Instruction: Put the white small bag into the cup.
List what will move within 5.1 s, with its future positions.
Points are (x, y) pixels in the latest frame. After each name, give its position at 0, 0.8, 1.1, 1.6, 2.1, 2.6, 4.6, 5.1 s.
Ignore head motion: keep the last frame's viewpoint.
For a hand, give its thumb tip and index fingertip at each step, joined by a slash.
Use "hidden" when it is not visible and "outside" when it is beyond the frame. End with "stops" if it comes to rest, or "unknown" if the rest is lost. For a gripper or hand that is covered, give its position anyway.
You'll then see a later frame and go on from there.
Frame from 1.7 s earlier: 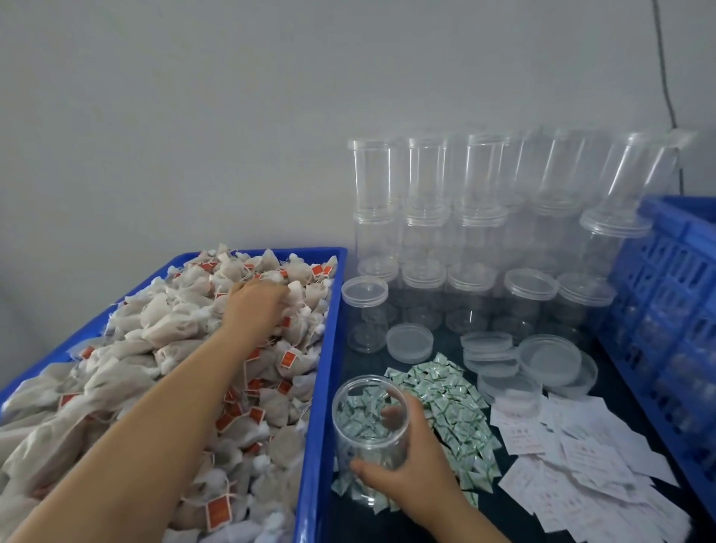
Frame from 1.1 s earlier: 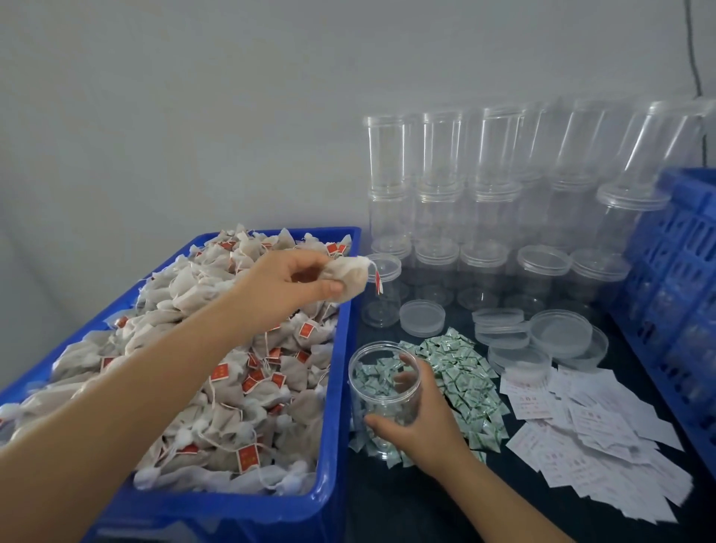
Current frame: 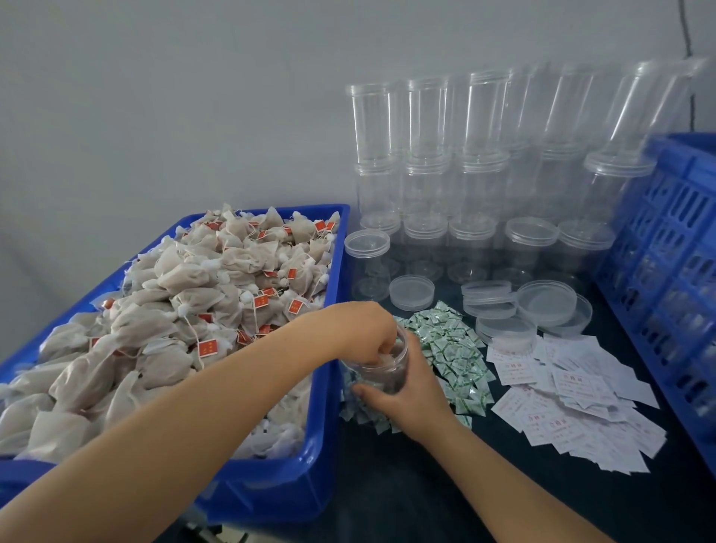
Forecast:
white tea bag with red tag: (379, 373) (377, 389) (375, 395) (376, 390) (376, 388) (376, 388) hidden hidden
white tea bag with red tag: hidden hidden hidden hidden (316, 273) (315, 246) hidden hidden

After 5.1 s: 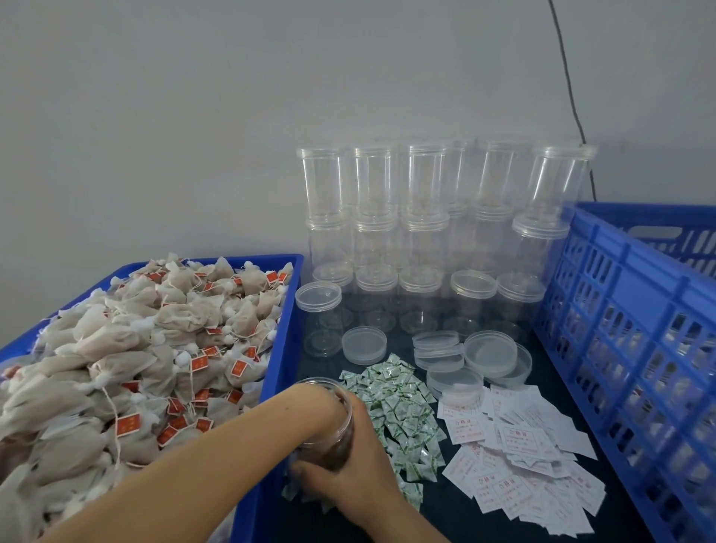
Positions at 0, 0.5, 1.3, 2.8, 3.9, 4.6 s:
white tea bag with red tag: hidden hidden hidden (312, 393) (319, 452) (321, 455)
left hand: (341, 405)/(340, 401) (320, 375)/(320, 381) (253, 335)/(259, 306) (330, 390)/(318, 381) (328, 451)/(341, 436) (258, 313)/(258, 293)

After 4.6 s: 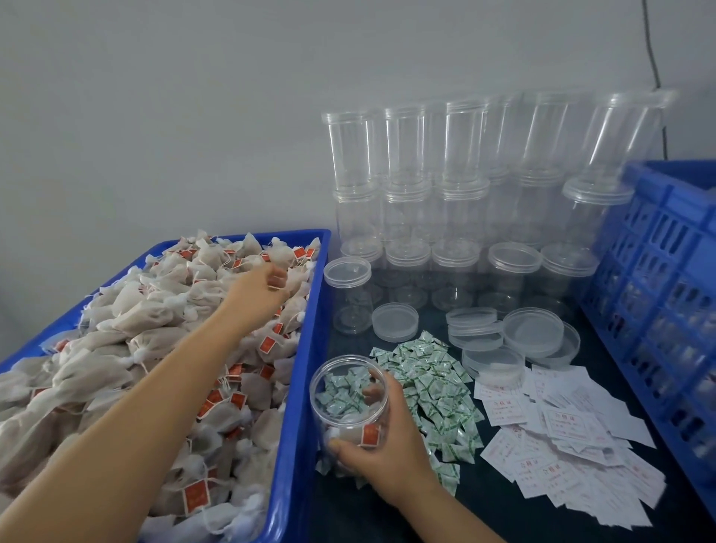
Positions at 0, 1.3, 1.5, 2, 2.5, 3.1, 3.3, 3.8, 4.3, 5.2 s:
white tea bag with red tag: hidden (294, 282) (310, 296) (350, 383) (363, 406) (353, 406) (352, 405) (352, 406) (353, 406) hidden
white tea bag with red tag: hidden hidden hidden hidden hidden hidden hidden (281, 335) (288, 311) (363, 396)
left hand: (287, 290)/(286, 269) (312, 292)/(292, 287) (335, 306)/(318, 291) (362, 389)/(359, 364) (352, 394)/(347, 396) (306, 294)/(325, 287) (275, 338)/(294, 303) (269, 346)/(280, 334) (283, 313)/(277, 314) (357, 392)/(371, 380)

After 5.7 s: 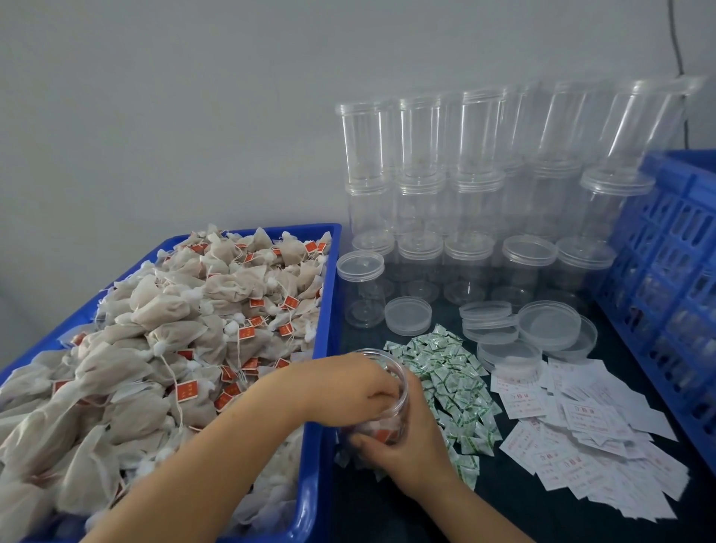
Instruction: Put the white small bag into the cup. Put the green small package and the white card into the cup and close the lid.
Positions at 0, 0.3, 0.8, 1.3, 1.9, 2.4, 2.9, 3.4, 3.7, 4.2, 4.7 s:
clear plastic cup: (374, 408) (370, 408) (388, 421) (385, 418) (370, 404) (373, 408) (450, 410) (579, 466) (579, 463) (571, 463) (571, 467)
white tea bag with red tag: (379, 420) (370, 409) hidden hidden (374, 410) (376, 418) (452, 419) (574, 463) (575, 461) (565, 460) (568, 474)
small green packet: hidden hidden hidden hidden (356, 371) (408, 393) (462, 417) (594, 477) (594, 473) (586, 471) (586, 472)
white card with red print: hidden hidden hidden hidden hidden hidden hidden hidden hidden (545, 356) (583, 430)
left hand: (391, 396)/(381, 408) (394, 380)/(396, 392) (457, 366)/(440, 354) (437, 341)/(443, 351) (365, 361)/(371, 361) (380, 385)/(391, 395) (450, 309)/(449, 314) (506, 388)/(492, 382) (503, 385)/(504, 382) (540, 351)/(544, 350) (576, 408)/(580, 409)
right hand: (345, 436)/(378, 364) (344, 441)/(375, 368) (338, 437)/(379, 363) (342, 436)/(381, 362) (343, 442)/(378, 364) (345, 440)/(378, 366) (428, 453)/(459, 365) (549, 527)/(592, 430) (548, 522)/(591, 425) (548, 513)/(583, 416) (546, 512)/(579, 414)

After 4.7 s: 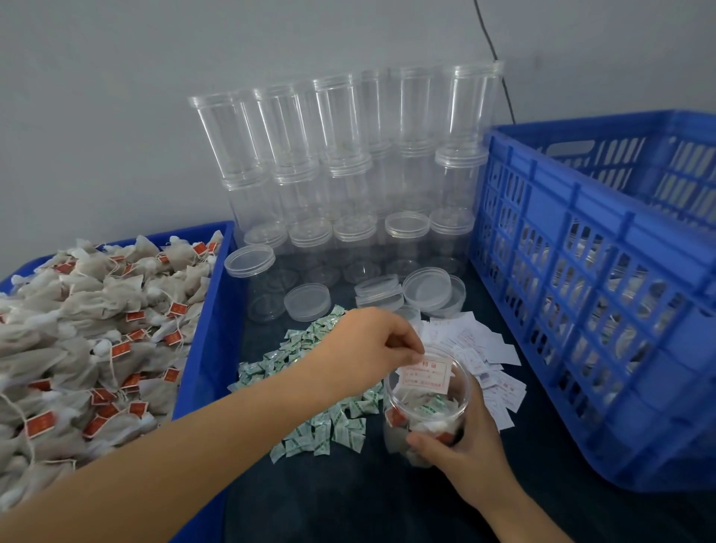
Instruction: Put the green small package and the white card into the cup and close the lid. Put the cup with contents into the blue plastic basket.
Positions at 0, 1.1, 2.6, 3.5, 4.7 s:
clear plastic cup: (424, 405) (422, 409) (580, 160) hidden hidden
white tea bag with red tag: (422, 412) (417, 426) (576, 172) hidden hidden
white card with red print: (425, 373) (426, 396) hidden hidden hidden
left hand: (419, 355)/(423, 355) (396, 346)/(394, 317) (400, 288)/(420, 310) (415, 267)/(432, 288) (267, 315)/(267, 328)
right hand: (404, 448)/(431, 360) (395, 441)/(426, 302) (561, 163)/(588, 119) (565, 91)/(551, 90) (227, 280)/(259, 245)

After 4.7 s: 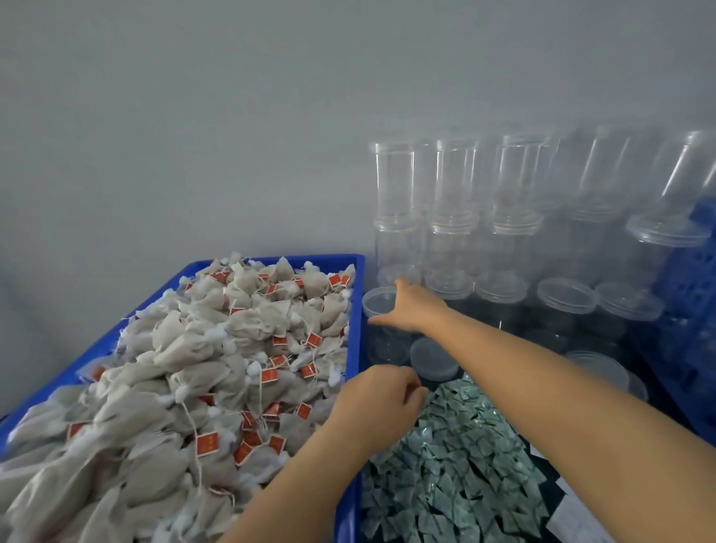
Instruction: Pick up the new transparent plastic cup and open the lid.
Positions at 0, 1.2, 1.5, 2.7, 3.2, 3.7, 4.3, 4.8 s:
clear plastic cup: (386, 333) (466, 399) (462, 407) (473, 401) (480, 388) (469, 367) (411, 330) (416, 334)
clear plastic lid: (383, 301) (508, 407) (503, 414) (512, 395) (534, 401) (585, 344) (441, 343) hidden
left hand: (423, 379)/(416, 391) (429, 417)/(460, 362) (429, 453)/(452, 376) (495, 469)/(465, 358) (456, 419)/(493, 364) (503, 430)/(444, 335) (447, 365)/(389, 317) (446, 379)/(397, 317)
right hand: (366, 321)/(395, 288) (491, 359)/(479, 423) (486, 367)/(480, 429) (553, 398)/(536, 300) (529, 368)/(487, 376) (575, 366)/(586, 305) (416, 343)/(451, 325) (416, 349)/(451, 329)

